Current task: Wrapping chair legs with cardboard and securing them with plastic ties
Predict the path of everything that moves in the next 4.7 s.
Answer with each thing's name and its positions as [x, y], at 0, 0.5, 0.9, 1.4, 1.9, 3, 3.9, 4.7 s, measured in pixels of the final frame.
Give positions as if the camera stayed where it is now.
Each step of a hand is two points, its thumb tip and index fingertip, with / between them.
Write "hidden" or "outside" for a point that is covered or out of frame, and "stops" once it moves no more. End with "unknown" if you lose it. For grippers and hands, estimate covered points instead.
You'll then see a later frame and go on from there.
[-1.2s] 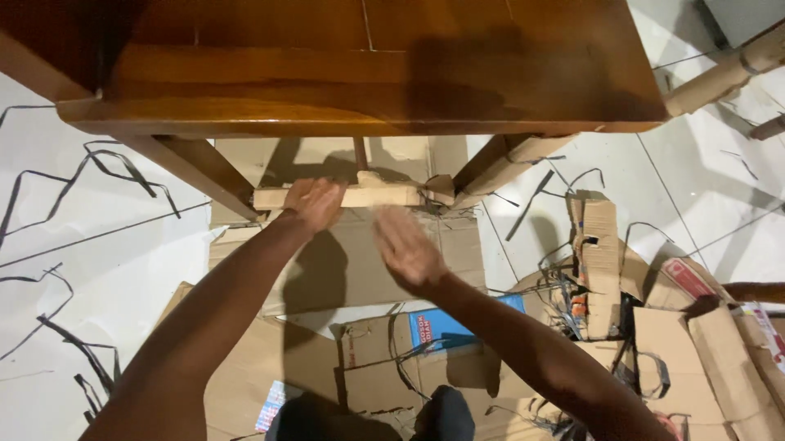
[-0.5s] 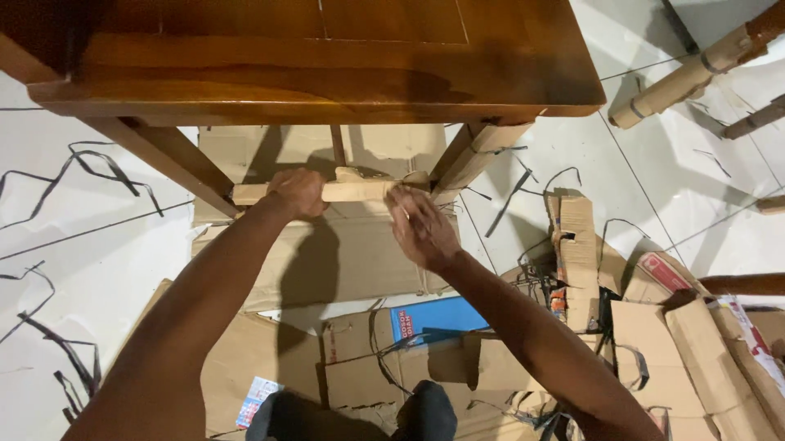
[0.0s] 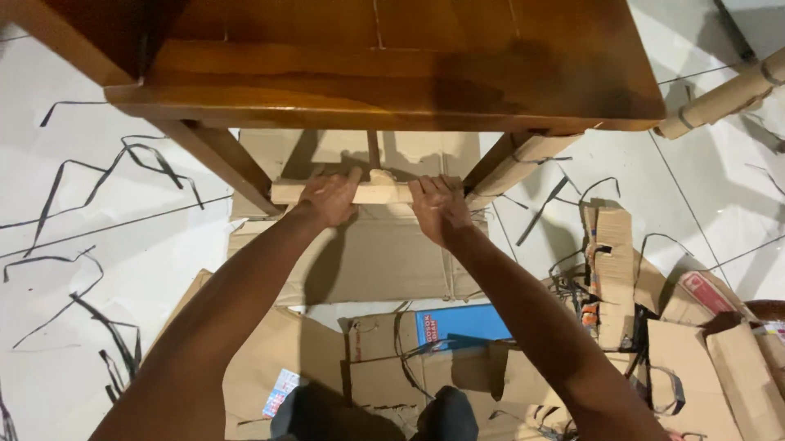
black plastic tie: [150, 164] [150, 164] [150, 164] [163, 170] [317, 261] [392, 263] [364, 228] [361, 195]
left hand: [359, 208]/[354, 181] [284, 261]/[280, 253] [223, 231]/[217, 210] [217, 238]/[204, 212] [315, 270]/[321, 271] [355, 207]/[340, 201] [353, 179]/[342, 197] [359, 172]/[358, 176]
right hand: [413, 206]/[414, 194] [368, 268]/[354, 240] [330, 311]/[306, 286] [323, 302]/[304, 285] [318, 269]/[302, 251] [396, 239]/[394, 241] [361, 207]/[360, 212] [368, 211]/[363, 200]

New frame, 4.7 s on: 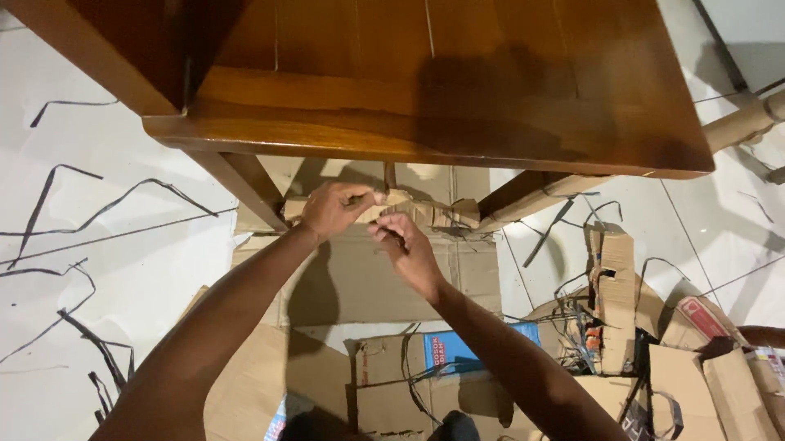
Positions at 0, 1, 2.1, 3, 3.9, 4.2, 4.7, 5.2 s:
left hand: [378, 193]/[376, 196] [384, 198]/[384, 203] [384, 210]/[382, 215] [381, 219]/[383, 211] [381, 214]/[382, 206] [364, 189]/[364, 190] [387, 186]/[389, 193] [395, 179]/[382, 188]
right hand: [386, 233]/[380, 221] [385, 219]/[380, 220] [390, 219]/[389, 217] [389, 219]/[387, 217] [391, 215]/[390, 215] [394, 233]/[389, 227] [392, 242]/[384, 233] [395, 243]/[387, 236]

